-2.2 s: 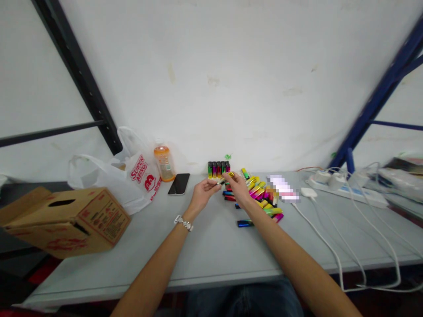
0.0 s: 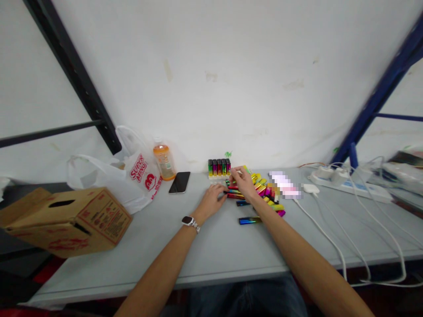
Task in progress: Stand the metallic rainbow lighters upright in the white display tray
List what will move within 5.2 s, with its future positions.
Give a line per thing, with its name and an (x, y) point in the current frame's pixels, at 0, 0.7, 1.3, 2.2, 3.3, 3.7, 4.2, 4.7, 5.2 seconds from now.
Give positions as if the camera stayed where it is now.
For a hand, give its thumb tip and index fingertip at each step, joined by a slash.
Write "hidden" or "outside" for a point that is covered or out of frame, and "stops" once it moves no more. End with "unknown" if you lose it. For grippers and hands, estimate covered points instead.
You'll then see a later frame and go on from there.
red-gold metallic lighter: (234, 196) (231, 195) (216, 182) (215, 186) (211, 171) stops
blue-gold metallic lighter: (230, 191) (230, 191) (230, 191) (230, 191) (231, 192) (231, 191) (232, 182) (238, 184) (235, 175)
left hand: (227, 195)/(230, 193) (226, 199)/(230, 197) (220, 178)/(219, 180) (222, 182)/(219, 193) (213, 170)/(216, 167) (213, 171)/(215, 164) (218, 175)/(220, 173) (225, 183)/(226, 187) (244, 210)/(239, 205)
right hand: (231, 169)/(232, 173) (229, 168)/(227, 167) (230, 169)/(227, 164) (229, 177)/(227, 183) (229, 195)/(225, 192) (231, 195)/(227, 191) (231, 173)/(227, 183) (239, 172)/(235, 186) (232, 171)/(234, 172)

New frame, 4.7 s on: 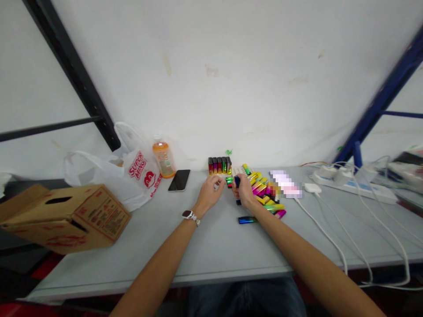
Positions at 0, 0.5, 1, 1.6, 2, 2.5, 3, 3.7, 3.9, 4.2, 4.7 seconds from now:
blue-gold metallic lighter: (237, 182) (235, 174) (226, 168) stops
blue-gold metallic lighter: (243, 202) (243, 202) (242, 201) (221, 185) (214, 180) (212, 183) (214, 182) (215, 177) (215, 171) (215, 165) (216, 166)
left hand: (224, 181)/(225, 186) (244, 209)/(239, 203) (239, 207)/(239, 203) (227, 187)/(227, 187) (220, 174)/(220, 178) (209, 170)/(217, 189) (221, 176)/(217, 189) (222, 172)/(222, 177) (224, 172)/(223, 171) (220, 167)/(222, 163) (220, 167)/(222, 166)
right hand: (239, 170)/(234, 185) (231, 170)/(234, 171) (224, 167)/(223, 165) (224, 164)/(222, 163) (222, 164)/(221, 163) (224, 167)/(224, 160) (233, 169)/(231, 171) (232, 177)/(233, 181) (232, 178)/(233, 181) (233, 178)/(233, 182) (235, 180)/(234, 184)

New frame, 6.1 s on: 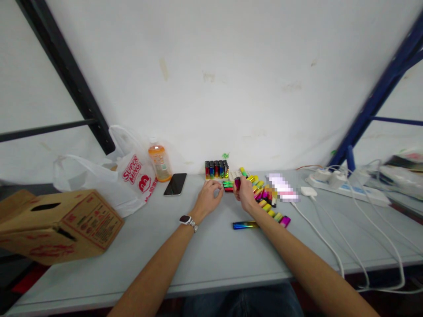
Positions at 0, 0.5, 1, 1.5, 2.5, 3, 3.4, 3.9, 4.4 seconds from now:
red-gold metallic lighter: (208, 171) (208, 171) (208, 171) (208, 171) (208, 171) (208, 171) (208, 171) (188, 172) (189, 172)
blue-gold metallic lighter: (221, 171) (221, 171) (221, 171) (221, 171) (221, 171) (221, 171) (221, 171) (202, 172) (203, 171)
blue-gold metallic lighter: (212, 171) (212, 171) (212, 171) (212, 171) (212, 171) (212, 171) (212, 171) (192, 172) (193, 172)
pink-gold metallic lighter: (237, 184) (237, 184) (237, 184) (225, 175) (217, 171) (217, 171) (217, 171) (197, 172) (198, 172)
white display tray: (227, 179) (227, 179) (227, 179) (227, 179) (227, 179) (227, 179) (219, 178) (208, 178) (209, 178)
green-yellow lighter: (243, 173) (243, 173) (243, 173) (243, 173) (243, 173) (243, 173) (234, 173) (225, 173) (226, 173)
left hand: (222, 189)/(223, 192) (224, 191)/(224, 194) (224, 191)/(224, 195) (224, 200)/(231, 194) (224, 200)/(229, 196) (231, 196)/(235, 191) (231, 196)/(234, 192) (220, 195)/(224, 191) (258, 209)/(252, 190)
right hand: (240, 171)/(236, 188) (238, 173)/(236, 188) (238, 173)/(234, 188) (220, 174)/(221, 171) (215, 170)/(214, 166) (245, 164)/(244, 170) unknown

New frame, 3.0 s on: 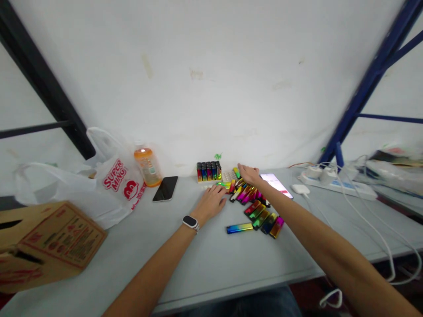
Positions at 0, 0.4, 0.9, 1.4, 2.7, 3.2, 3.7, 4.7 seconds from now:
red-gold metallic lighter: (200, 173) (200, 173) (179, 175) stops
blue-gold metallic lighter: (214, 173) (214, 173) (194, 174) stops
blue-gold metallic lighter: (204, 173) (204, 173) (184, 175) stops
pink-gold metallic lighter: (210, 173) (210, 173) (189, 175) stops
white display tray: (219, 180) (211, 180) (201, 180) stops
blue-yellow rainbow lighter: (239, 228) (239, 228) (239, 228) (240, 228) (202, 222) (191, 211) (188, 211) (181, 210)
pile of rainbow lighters: (255, 205) (255, 205) (255, 205) (257, 205) (224, 196) (221, 196) (218, 199) (218, 201)
green-yellow lighter: (237, 173) (228, 174) (218, 175) stops
left hand: (225, 199)/(229, 193) (224, 198)/(228, 194) (214, 197)/(218, 194) (252, 211)/(246, 191) (254, 229)/(243, 201) (229, 217)/(231, 203) (216, 203)/(212, 201) (210, 179)/(209, 186)

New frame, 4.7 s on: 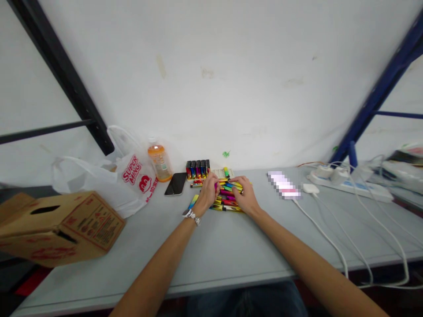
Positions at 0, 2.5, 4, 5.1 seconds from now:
magenta-gold metallic lighter: (216, 186) (213, 180) (211, 166) (211, 166)
right hand: (234, 187)/(229, 183) (214, 174)/(214, 175) (223, 164)/(224, 157) (229, 178)/(226, 187)

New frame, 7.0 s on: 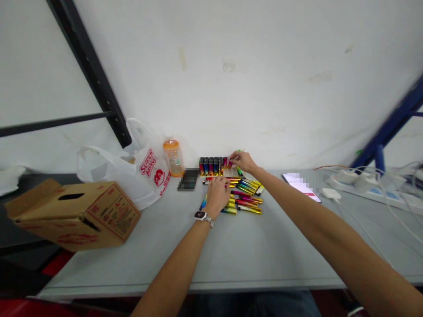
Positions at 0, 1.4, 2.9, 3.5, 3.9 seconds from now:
magenta-gold metallic lighter: hidden (229, 173) (234, 181) (237, 161) (234, 162)
left hand: (227, 185)/(230, 184) (237, 173)/(231, 171) (233, 168)/(242, 177) (231, 175)/(235, 179) (226, 173)/(229, 177)
right hand: (231, 161)/(230, 160) (246, 177)/(242, 177) (236, 178)/(240, 179) (239, 161)/(237, 158) (236, 160)/(232, 160)

